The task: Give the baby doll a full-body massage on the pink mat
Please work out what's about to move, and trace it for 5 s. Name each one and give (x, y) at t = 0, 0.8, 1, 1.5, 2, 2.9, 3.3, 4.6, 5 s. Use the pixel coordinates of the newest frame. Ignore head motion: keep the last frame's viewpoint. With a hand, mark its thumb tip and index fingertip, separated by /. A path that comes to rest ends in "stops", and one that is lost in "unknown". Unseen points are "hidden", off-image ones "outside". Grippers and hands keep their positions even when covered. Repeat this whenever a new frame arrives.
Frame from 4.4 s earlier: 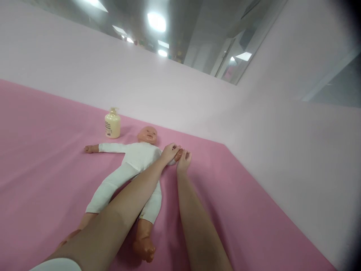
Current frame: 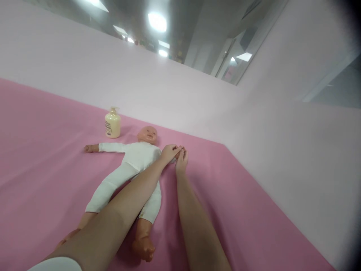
right hand: (183, 149)/(179, 149) (184, 149)/(180, 151) (185, 149)/(180, 152) (185, 148)/(180, 152) (183, 149)/(181, 148) (179, 149)/(176, 147) (175, 149)/(176, 146) unknown

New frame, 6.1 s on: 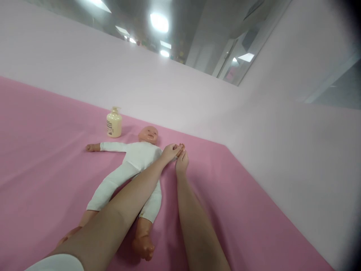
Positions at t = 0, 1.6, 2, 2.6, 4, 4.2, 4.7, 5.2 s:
left hand: (182, 145)/(176, 151) (178, 144)/(180, 150) (176, 144)/(178, 151) (176, 144)/(177, 149) (178, 160)/(178, 155) stops

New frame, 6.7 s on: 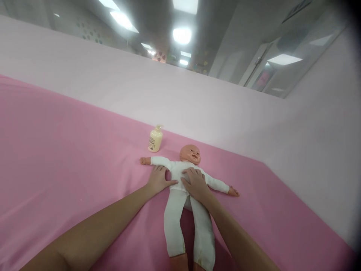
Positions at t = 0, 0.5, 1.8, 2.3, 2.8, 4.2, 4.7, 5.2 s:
left hand: (177, 181)/(169, 173) (171, 170)/(164, 157) (159, 158)/(165, 156) (167, 164)/(169, 161) (166, 163)/(167, 157) (166, 162)/(170, 161) (160, 159)/(168, 158) unknown
right hand: (182, 176)/(181, 173) (166, 156)/(165, 154) (163, 164)/(159, 164) (165, 162)/(164, 162) (166, 161)/(159, 159) (168, 156)/(166, 163) (161, 167)/(161, 162) (162, 165)/(162, 165)

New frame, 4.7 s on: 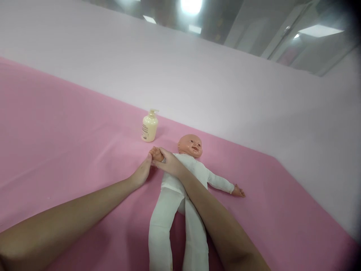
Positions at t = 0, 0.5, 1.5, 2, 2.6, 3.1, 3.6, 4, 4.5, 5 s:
right hand: (152, 161)/(152, 155) (152, 159)/(154, 158) (151, 163)/(146, 149) (156, 157)/(150, 144) (162, 147)/(156, 147) (159, 153)/(157, 148) (155, 154)/(151, 144) (158, 155)/(153, 145) (160, 153)/(155, 150) (159, 151)/(154, 151)

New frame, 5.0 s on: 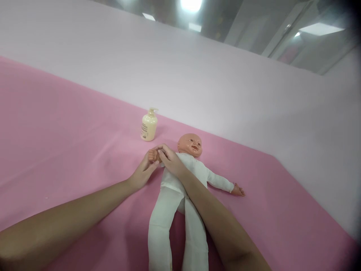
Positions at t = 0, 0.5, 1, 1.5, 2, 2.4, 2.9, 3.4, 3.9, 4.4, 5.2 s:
left hand: (158, 159)/(157, 159) (147, 151)/(156, 153) (151, 151)/(155, 149) (150, 151)/(153, 147) (152, 152)/(154, 148) (152, 150)/(155, 148) (152, 151)/(153, 150) (157, 155)/(157, 152) (159, 155)/(159, 154) (163, 162)/(163, 156) (161, 160)/(162, 157)
right hand: (158, 150)/(153, 151) (150, 164)/(149, 150) (150, 162)/(145, 149) (151, 157)/(146, 150) (157, 149)/(149, 150) (159, 148)/(152, 147) (159, 149)/(156, 147) (161, 148)/(160, 145) (155, 154)/(152, 152) (160, 149)/(153, 148) (154, 156)/(152, 146)

